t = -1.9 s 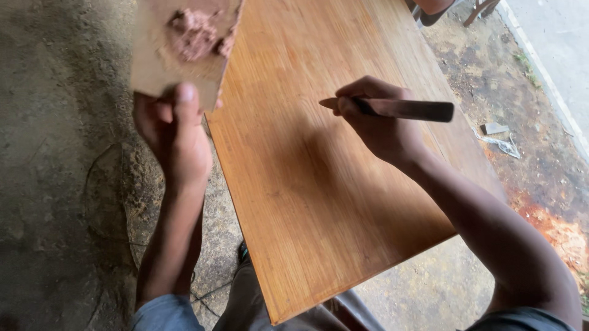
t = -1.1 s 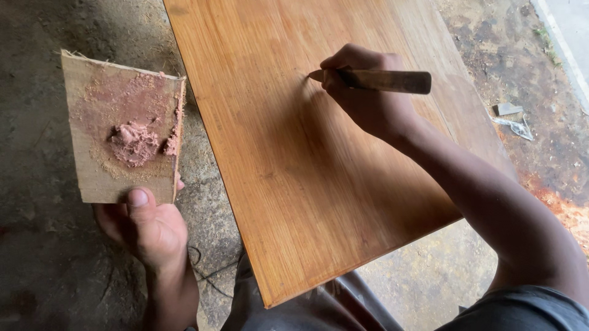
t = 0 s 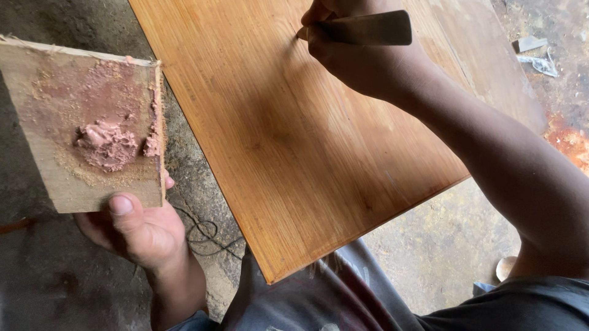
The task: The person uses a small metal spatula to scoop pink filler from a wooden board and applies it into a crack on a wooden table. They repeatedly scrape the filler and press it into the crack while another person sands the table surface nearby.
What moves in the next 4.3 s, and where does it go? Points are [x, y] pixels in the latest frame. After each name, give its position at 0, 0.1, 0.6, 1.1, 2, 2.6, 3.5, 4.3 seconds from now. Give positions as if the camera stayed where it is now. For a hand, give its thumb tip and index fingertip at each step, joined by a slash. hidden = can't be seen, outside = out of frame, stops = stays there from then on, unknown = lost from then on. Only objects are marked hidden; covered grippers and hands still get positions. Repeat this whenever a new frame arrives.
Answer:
wooden board with pink filler: [87, 129] [87, 128] [96, 112] [96, 116] [105, 116] [107, 91] [147, 15] outside
small metal spatula: [354, 30] [353, 34] [357, 56] [353, 75] [361, 90] [379, 110] [392, 133] [362, 57]
left hand: [121, 196]/[69, 156] [120, 196]/[70, 152] [128, 185]/[75, 141] [124, 185]/[81, 142] [127, 185]/[84, 141] [131, 159]/[73, 125] [163, 27]/[145, 7] [175, 19]/[165, 11]
right hand: [309, 29]/[303, 26] [311, 36]/[312, 35] [314, 48]/[310, 42] [312, 62]/[308, 54] [323, 70]/[318, 61] [338, 82]/[339, 79] [342, 94]/[344, 86] [315, 40]/[314, 34]

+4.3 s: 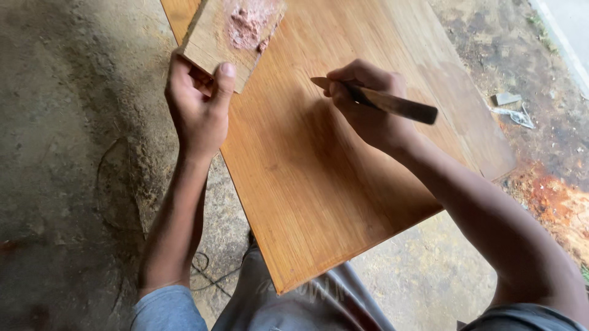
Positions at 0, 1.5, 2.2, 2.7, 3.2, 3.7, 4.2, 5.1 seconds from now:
wooden board with pink filler: [235, 35] [237, 36] [240, 46] [238, 44] [238, 44] [238, 43] [236, 41] [245, 44]
small metal spatula: [375, 98] [378, 131] [422, 166] [367, 88] [364, 89] [363, 88] [365, 94] [417, 115]
left hand: [226, 65]/[215, 59] [230, 69]/[219, 66] [233, 73]/[220, 62] [232, 74]/[219, 66] [233, 73]/[219, 60] [233, 71]/[220, 62] [232, 66]/[218, 59] [239, 69]/[227, 65]
right hand: [336, 84]/[335, 80] [342, 114]/[341, 111] [367, 137]/[365, 128] [327, 78]/[326, 75] [324, 77]/[323, 73] [322, 75]/[321, 73] [327, 83]/[328, 82] [346, 104]/[346, 99]

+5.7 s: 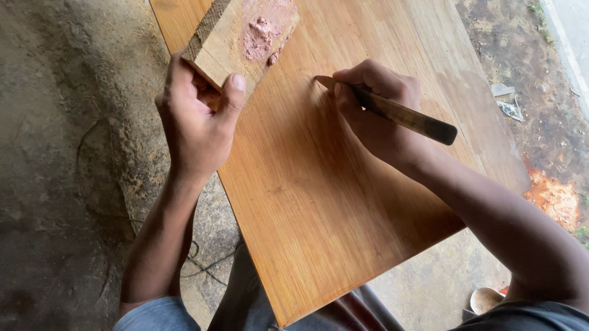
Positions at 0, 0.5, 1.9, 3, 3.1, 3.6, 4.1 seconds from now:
small metal spatula: [386, 108] [372, 95] [388, 113] [370, 100] [373, 109] [541, 206] [477, 136]
right hand: [340, 83]/[339, 80] [329, 79]/[333, 78] [340, 96]/[342, 89] [332, 84]/[334, 80] [335, 90]/[338, 89] [455, 152]/[462, 131] [480, 156]/[487, 93]

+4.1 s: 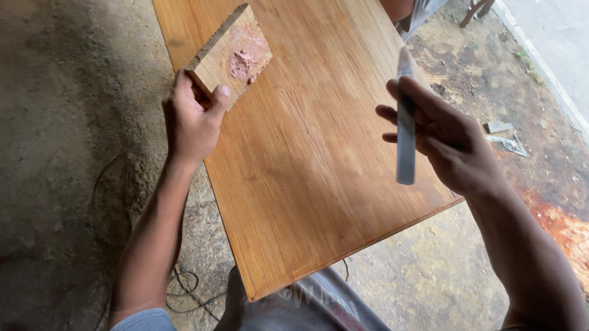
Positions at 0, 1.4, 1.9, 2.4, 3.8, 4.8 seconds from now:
wooden board with pink filler: [231, 57] [234, 68] [235, 71] stops
small metal spatula: [406, 116] [551, 132] [400, 200] [399, 201] [404, 213] [388, 205]
left hand: [225, 85]/[212, 77] [228, 90]/[215, 83] [228, 89]/[216, 90] [228, 90]/[217, 91] [230, 92]/[218, 85] [233, 89]/[220, 78]
right hand: [411, 131]/[407, 81] [487, 134]/[492, 115] [374, 185]/[367, 172] [374, 185]/[367, 174] [381, 195]/[378, 178] [365, 188]/[363, 173]

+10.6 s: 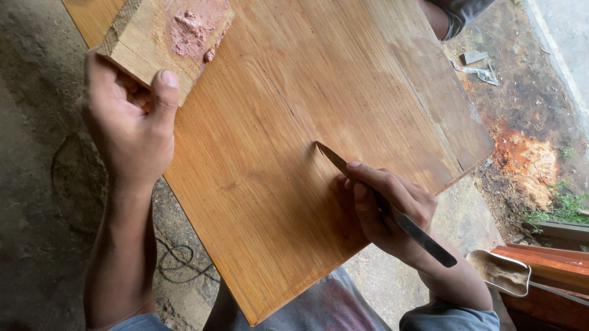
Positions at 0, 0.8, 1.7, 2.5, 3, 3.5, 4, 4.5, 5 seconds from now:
wooden board with pink filler: [168, 40] [173, 37] [176, 39] [175, 39] [173, 37] [172, 36] [176, 39] [181, 39] [181, 35]
small metal spatula: [385, 203] [381, 199] [394, 197] [379, 195] [369, 202] [378, 198] [378, 204] [371, 201] [389, 189]
left hand: [165, 69]/[143, 56] [172, 66]/[149, 60] [174, 67]/[151, 62] [171, 71]/[151, 61] [168, 70]/[152, 61] [167, 74]/[149, 62] [171, 70]/[152, 58] [178, 67]/[157, 64] [177, 70]/[159, 65]

